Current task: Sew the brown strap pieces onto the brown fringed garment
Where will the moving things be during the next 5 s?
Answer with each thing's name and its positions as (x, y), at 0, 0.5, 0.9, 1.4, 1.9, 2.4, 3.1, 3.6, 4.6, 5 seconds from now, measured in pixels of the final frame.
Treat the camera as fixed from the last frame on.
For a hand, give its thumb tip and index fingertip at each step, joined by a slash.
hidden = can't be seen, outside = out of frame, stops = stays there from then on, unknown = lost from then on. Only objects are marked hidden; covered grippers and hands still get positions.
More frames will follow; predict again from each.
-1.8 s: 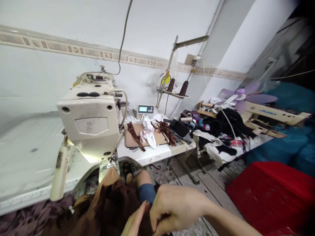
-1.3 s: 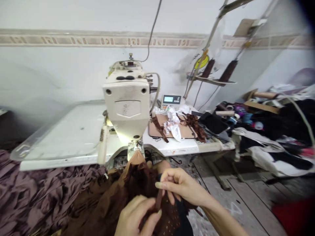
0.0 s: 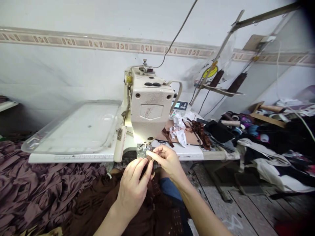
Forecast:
brown garment with hook-and-eye tab: (152, 191) (151, 201) (154, 194) (144, 188) (148, 192) (149, 194) (154, 192) (144, 188) (151, 203) (151, 212)
brown strap piece: (152, 164) (153, 183) (153, 172) (150, 168) (160, 164) (149, 158) (153, 149) (156, 160) (152, 178) (150, 189)
left hand: (146, 173)/(152, 163) (150, 170)/(154, 159) (145, 166)/(150, 155) (137, 167)/(136, 160) (144, 175)/(143, 178) (144, 170)/(145, 167) (152, 169)/(151, 154) (128, 183)/(133, 174) (141, 192)/(136, 175) (146, 194)/(144, 182)
right hand: (148, 153)/(152, 154) (157, 168)/(155, 178) (156, 162)/(155, 172) (152, 173)/(150, 181) (157, 168)/(159, 161) (151, 147)/(152, 149) (149, 139)/(147, 137) (151, 163)/(150, 165) (161, 187)/(162, 187) (148, 181)/(155, 188)

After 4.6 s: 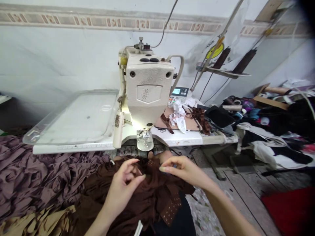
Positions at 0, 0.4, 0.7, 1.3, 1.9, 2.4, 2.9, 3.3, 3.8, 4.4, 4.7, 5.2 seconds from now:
brown garment with hook-and-eye tab: (152, 184) (152, 191) (152, 176) (154, 176) (158, 168) (153, 166) (153, 167) (152, 166) (146, 170) (153, 173) (158, 182) (154, 178)
brown strap piece: (152, 163) (150, 172) (151, 149) (153, 160) (157, 159) (157, 159) (157, 159) (157, 159) hidden hidden hidden hidden
brown strap piece: hidden hidden hidden hidden (169, 121) (163, 119) (166, 115) (179, 117) (167, 182) (150, 201) (150, 177) (151, 153)
left hand: (142, 175)/(137, 161) (147, 177)/(145, 167) (142, 163)/(152, 154) (146, 158)/(150, 144) (142, 162)/(148, 150) (140, 168)/(147, 157) (139, 170)/(146, 159) (140, 172)/(148, 162) (167, 190)/(171, 190) (146, 156)/(148, 146) (151, 160)/(149, 150) (143, 157)/(151, 148)
right hand: (161, 170)/(162, 170) (148, 165)/(156, 171) (148, 142)/(154, 147) (155, 157)/(158, 171) (166, 120)/(165, 121) (162, 119)/(165, 120) (165, 113)/(164, 116) (179, 110)/(175, 111) (166, 177)/(167, 181) (151, 192)/(155, 196) (152, 154)/(153, 160) (151, 142)/(152, 146)

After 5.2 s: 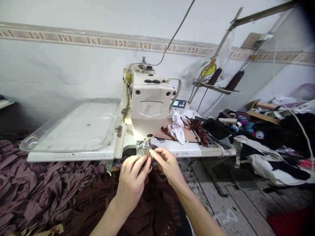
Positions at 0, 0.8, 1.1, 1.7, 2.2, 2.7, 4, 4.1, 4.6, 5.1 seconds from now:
brown garment with hook-and-eye tab: (154, 191) (155, 192) (154, 191) (147, 186) (156, 198) (154, 188) (141, 183) (139, 181) (146, 194) (155, 208)
brown strap piece: (151, 164) (152, 166) (152, 165) (154, 159) (158, 171) (150, 155) (158, 154) (157, 157) (153, 172) (149, 189)
left hand: (143, 168)/(152, 159) (144, 162)/(150, 152) (140, 165)/(149, 153) (143, 162)/(143, 163) (154, 186)/(153, 169) (146, 173)/(148, 159) (112, 173)/(114, 172) (113, 169)/(114, 169) (134, 178)/(136, 175) (153, 201)/(146, 209)
right hand: (152, 152)/(152, 156) (154, 155)/(153, 158) (156, 157)/(156, 161) (151, 165)/(158, 161) (156, 158)/(158, 160) (151, 142)/(150, 143) (158, 169)/(163, 172) (156, 174)/(159, 176) (162, 187)/(165, 193) (146, 184)/(151, 190)

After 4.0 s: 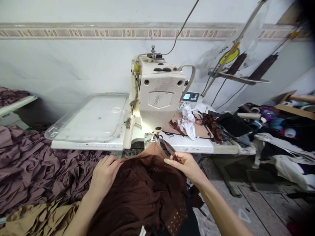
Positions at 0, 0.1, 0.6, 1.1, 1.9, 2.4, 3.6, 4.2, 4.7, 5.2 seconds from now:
brown garment with hook-and-eye tab: (148, 174) (146, 171) (153, 184) (161, 197) (160, 181) (161, 184) (161, 173) (203, 185) (196, 192) (196, 192)
brown strap piece: (166, 147) (165, 150) (160, 164) (155, 179) (160, 163) (163, 152) hidden (188, 213) hidden hidden
brown garment with hook-and-eye tab: hidden hidden hidden hidden hidden hidden hidden (155, 194) (157, 203) (147, 197)
left hand: (121, 162)/(123, 162) (122, 159)/(123, 159) (141, 168)/(143, 166) (159, 191)/(153, 197) (154, 163)/(159, 157) (158, 163)/(162, 152) (134, 162)/(138, 158) (153, 204)/(158, 198) (144, 208)/(149, 215) (146, 176)/(144, 179)
right hand: (165, 161)/(170, 165) (163, 166)/(166, 168) (169, 179)/(172, 184) (153, 174)/(157, 180) (156, 149)/(151, 149) (166, 144)/(159, 144) (167, 180)/(164, 175) (219, 169)/(218, 167) (162, 226)/(160, 217) (154, 197)/(152, 183)

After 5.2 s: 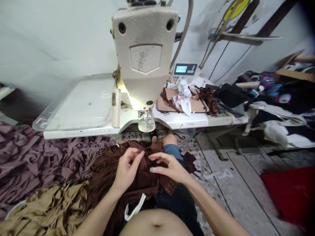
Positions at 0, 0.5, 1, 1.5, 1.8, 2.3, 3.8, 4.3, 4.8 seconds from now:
brown garment with hook-and-eye tab: (145, 170) (151, 176) (145, 169) (142, 174) (149, 181) (142, 164) (152, 157) (171, 166) (146, 177)
left hand: (142, 153)/(140, 156) (142, 170)/(136, 153) (137, 166)/(135, 152) (129, 160)/(127, 150) (147, 182)/(147, 176) (129, 141)/(128, 138) (160, 186)/(164, 172) (110, 214)/(116, 208) (104, 178)/(105, 172)
right hand: (151, 170)/(149, 159) (169, 212)/(152, 180) (150, 165)/(149, 161) (148, 183)/(152, 176) (151, 174)/(160, 180) (157, 162)/(168, 162) (186, 133)/(185, 136) unknown

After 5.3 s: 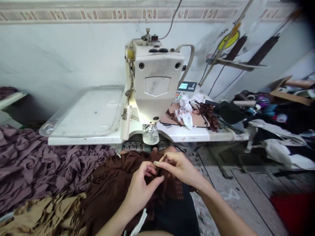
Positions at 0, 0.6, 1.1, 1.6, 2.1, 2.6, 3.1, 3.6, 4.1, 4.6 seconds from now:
brown garment with hook-and-eye tab: (157, 180) (153, 169) (158, 168) (161, 167) (164, 169) (163, 170) (164, 164) (151, 166) (153, 166) (147, 168)
left hand: (161, 176)/(156, 169) (149, 148)/(148, 156) (154, 154)/(159, 144) (155, 151)/(161, 143) (157, 151)/(162, 142) (158, 150)/(162, 140) (160, 146)/(160, 136) (143, 145)/(141, 138) (151, 156)/(153, 155) (171, 183)/(171, 182)
right hand: (156, 164)/(160, 170) (156, 139)/(159, 145) (154, 134)/(152, 136) (161, 141)/(153, 135) (156, 132)/(155, 137) (161, 143)/(154, 143) (165, 139)/(165, 146) (165, 162)/(169, 162) (165, 143)/(161, 144) (163, 156)/(162, 145)

